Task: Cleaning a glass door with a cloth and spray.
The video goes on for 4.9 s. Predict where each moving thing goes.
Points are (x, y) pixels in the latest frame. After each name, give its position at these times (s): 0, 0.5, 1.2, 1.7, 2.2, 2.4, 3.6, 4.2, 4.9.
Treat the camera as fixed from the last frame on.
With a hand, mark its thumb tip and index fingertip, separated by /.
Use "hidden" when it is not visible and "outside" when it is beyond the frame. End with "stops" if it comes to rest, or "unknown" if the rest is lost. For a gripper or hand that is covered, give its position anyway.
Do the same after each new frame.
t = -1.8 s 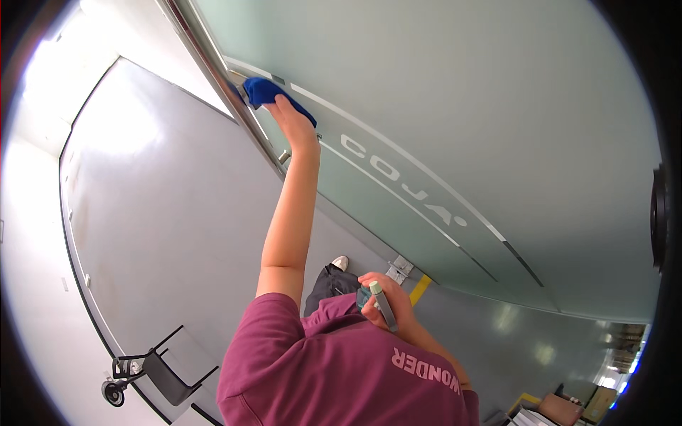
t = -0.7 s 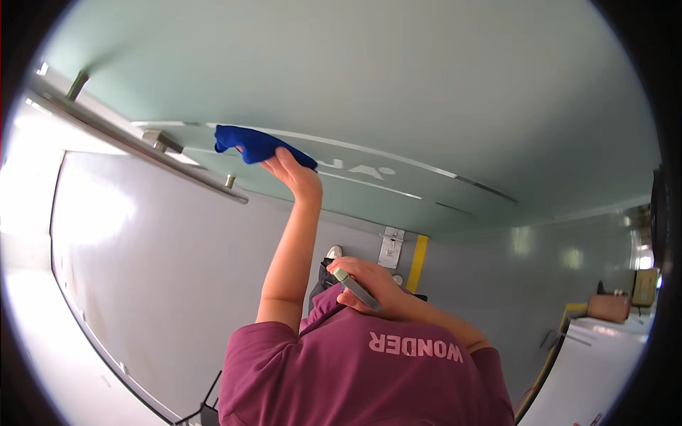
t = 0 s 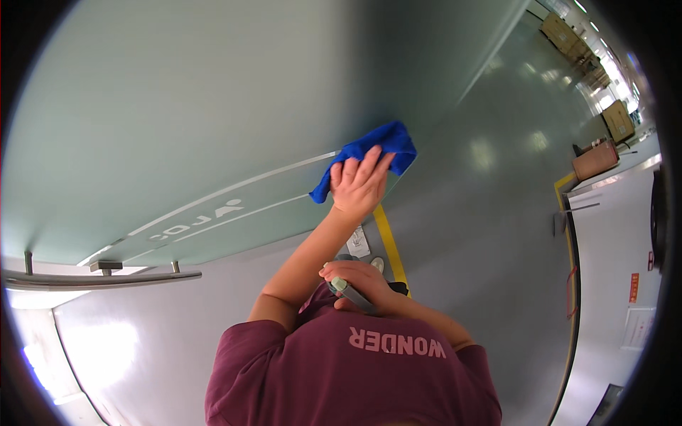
blue cleaning cloth: (373, 150) (410, 156) (268, 203) (145, 252) (179, 225) (231, 197) (396, 168) (241, 185) (231, 168)
teal spray bottle with grey trigger head: (346, 290) (360, 286) (329, 295) (313, 295) (330, 283) (338, 280) (363, 283) (348, 285) (355, 277)
left hand: (375, 168)/(385, 153) (403, 168)/(426, 155) (268, 215)/(277, 209) (154, 247)/(145, 246) (199, 220)/(175, 222) (259, 196)/(223, 201) (387, 181)/(408, 169) (250, 198)/(251, 185) (255, 180)/(238, 167)
right hand: (334, 311)/(329, 280) (349, 301)/(349, 272) (317, 310)/(309, 283) (303, 311)/(293, 286) (318, 300)/(314, 274) (325, 299)/(322, 270) (345, 298)/(348, 268) (333, 298)/(332, 272) (339, 291)/(340, 262)

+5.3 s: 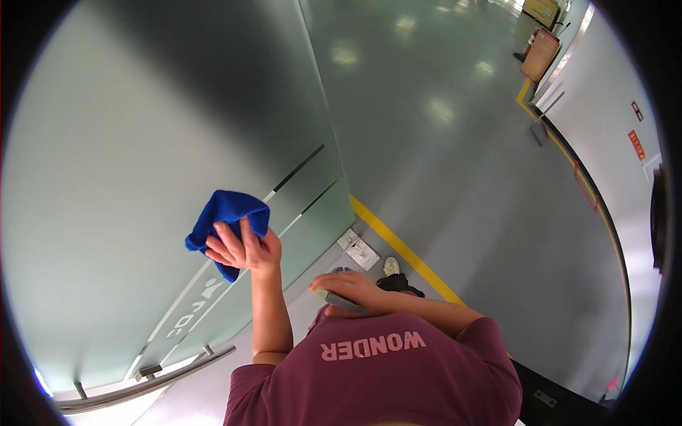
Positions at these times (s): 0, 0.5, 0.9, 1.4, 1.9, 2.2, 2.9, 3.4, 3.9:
blue cleaning cloth: (229, 219) (291, 176) (315, 167) (328, 175) (267, 226) (223, 232) (302, 182) (285, 162) (312, 175)
teal spray bottle with grey trigger head: (339, 298) (340, 298) (345, 298) (345, 298) (352, 257) (337, 237) (362, 251) (363, 264) (365, 266)
left hand: (249, 226)/(238, 212) (296, 198)/(301, 175) (319, 184)/(326, 161) (331, 193)/(346, 178) (271, 246)/(273, 244) (223, 257)/(234, 252) (296, 207)/(312, 189) (280, 190)/(296, 172) (312, 198)/(311, 194)
right hand: (328, 312)/(318, 289) (330, 316)/(319, 290) (334, 314)/(324, 289) (335, 314)/(324, 290) (337, 266)/(339, 243) (325, 241)/(328, 228) (350, 254)/(350, 235) (353, 267)/(352, 249) (353, 272)/(355, 253)

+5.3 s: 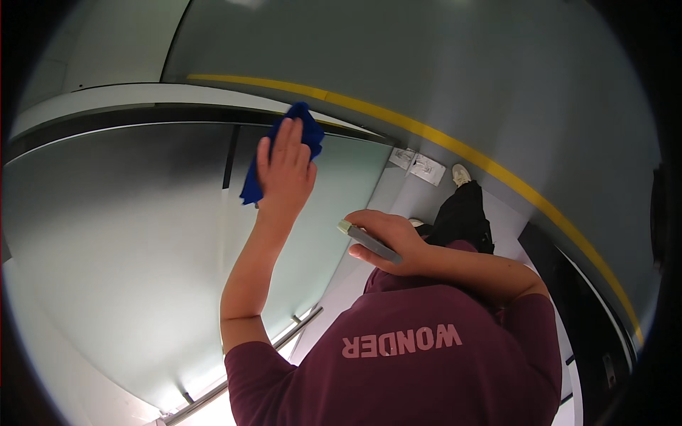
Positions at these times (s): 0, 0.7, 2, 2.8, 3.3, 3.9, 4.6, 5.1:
blue cleaning cloth: (288, 140) (295, 131) (309, 155) (131, 256) (238, 185) (318, 156) (226, 324) (242, 314)
teal spray bottle with grey trigger head: (367, 241) (372, 237) (368, 238) (366, 229) (363, 231) (373, 237) (379, 247) (379, 241)
left hand: (308, 160)/(301, 155) (314, 150)/(309, 144) (313, 167)/(314, 157) (152, 237)/(127, 249) (261, 189)/(253, 175) (319, 176)/(326, 157) (233, 308)/(224, 323) (241, 307)/(242, 312)
right hand: (354, 251)/(348, 225) (357, 247)/(355, 222) (356, 252)/(348, 223) (350, 244)/(345, 217) (353, 248)/(344, 221) (365, 257)/(349, 227) (378, 264)/(357, 243) (379, 256)/(356, 236)

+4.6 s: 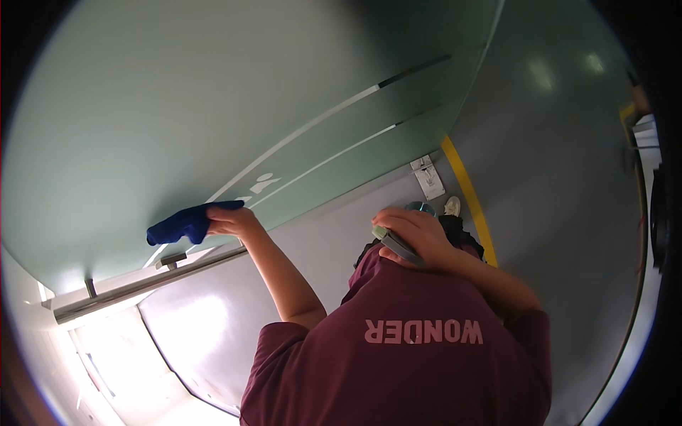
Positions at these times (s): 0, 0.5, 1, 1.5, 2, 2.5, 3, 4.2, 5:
blue cleaning cloth: (188, 223) (208, 220) (378, 82) (462, 79) (377, 132) (278, 193) (213, 235) (326, 157) (434, 113)
teal spray bottle with grey trigger head: (396, 242) (401, 237) (428, 231) (441, 228) (403, 228) (376, 229) (364, 231) (388, 223) (417, 218)
left hand: (206, 210)/(184, 219) (215, 214)/(208, 216) (399, 107)/(391, 86) (458, 97)/(475, 79) (375, 149)/(379, 131) (287, 202)/(283, 195) (221, 232)/(212, 232) (304, 166)/(309, 155) (409, 113)/(418, 106)
right hand: (383, 254)/(382, 226) (389, 248)/(385, 221) (412, 243)/(415, 213) (427, 238)/(433, 210) (393, 241)/(393, 212) (368, 238)/(363, 216) (360, 237)/(353, 218) (380, 234)/(379, 209) (404, 228)/(411, 201)

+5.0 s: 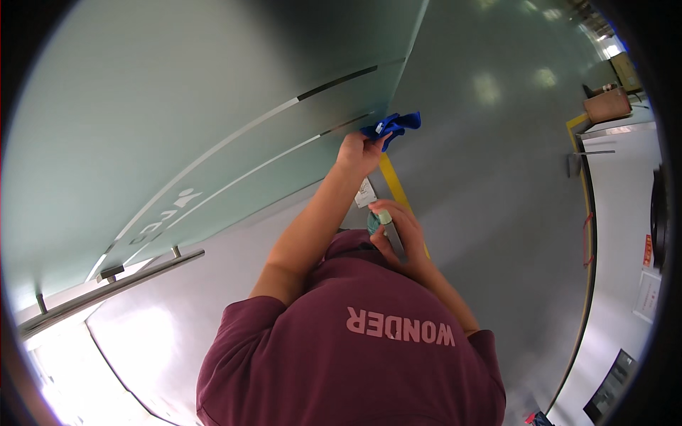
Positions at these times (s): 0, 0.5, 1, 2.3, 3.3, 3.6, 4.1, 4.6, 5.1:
blue cleaning cloth: (391, 127) (309, 172) (235, 211) (360, 147) (237, 205) (243, 212) (277, 221) (339, 157) (364, 150)
teal spray bottle with grey trigger head: (385, 226) (357, 237) (354, 237) (400, 230) (361, 236) (369, 205) (366, 200) (403, 217) (427, 222)
left hand: (367, 126)/(376, 119) (288, 170)/(292, 162) (214, 208)/(222, 202) (336, 143)/(346, 138) (213, 210)/(222, 199) (223, 209)/(232, 194) (264, 220)/(270, 207) (331, 159)/(336, 152) (339, 147)/(346, 143)
right hand: (371, 236)/(379, 210) (344, 246)/(346, 218) (340, 247)/(343, 219) (385, 236)/(394, 211) (350, 240)/(357, 218) (358, 210)/(365, 194) (357, 202)/(362, 191) (395, 219)/(402, 206) (417, 223)/(427, 209)

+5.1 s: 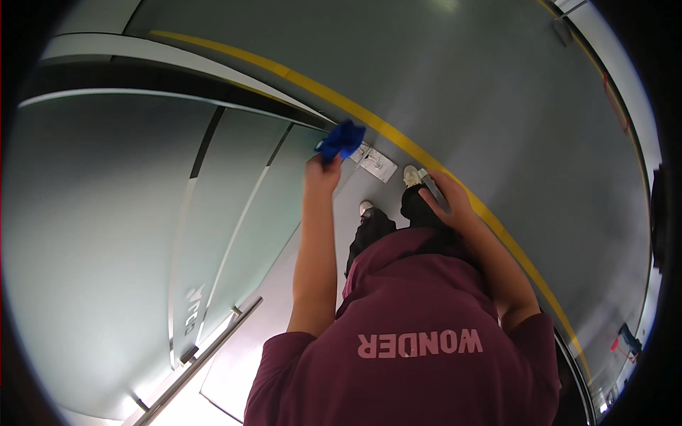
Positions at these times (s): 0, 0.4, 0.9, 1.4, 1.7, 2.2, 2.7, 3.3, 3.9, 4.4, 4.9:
blue cleaning cloth: (341, 141) (266, 242) (321, 147) (332, 146) (318, 151) (346, 122) (316, 177) (310, 200) (342, 159) (337, 170) (360, 137)
teal spray bottle with grey trigger head: (433, 187) (385, 207) (400, 244) (428, 265) (437, 270) (434, 282) (399, 287) (399, 296) (375, 285) (383, 284) (381, 280)
left hand: (316, 152)/(321, 144) (249, 247)/(257, 235) (316, 157)/(325, 149) (320, 151)/(335, 137) (311, 161)/(319, 151) (333, 138)/(344, 128) (315, 177)/(317, 171) (306, 196)/(307, 193) (332, 165)/(334, 159) (328, 171)/(331, 166) (353, 141)/(357, 135)
right hand: (422, 194)/(426, 174) (376, 213)/(380, 193) (392, 244)/(400, 230) (421, 259)/(434, 249) (431, 264)/(445, 255) (429, 276)/(444, 269) (397, 282)/(410, 276) (396, 288)/(411, 286) (370, 277)/(385, 273) (379, 277)/(393, 274) (376, 273)/(391, 268)

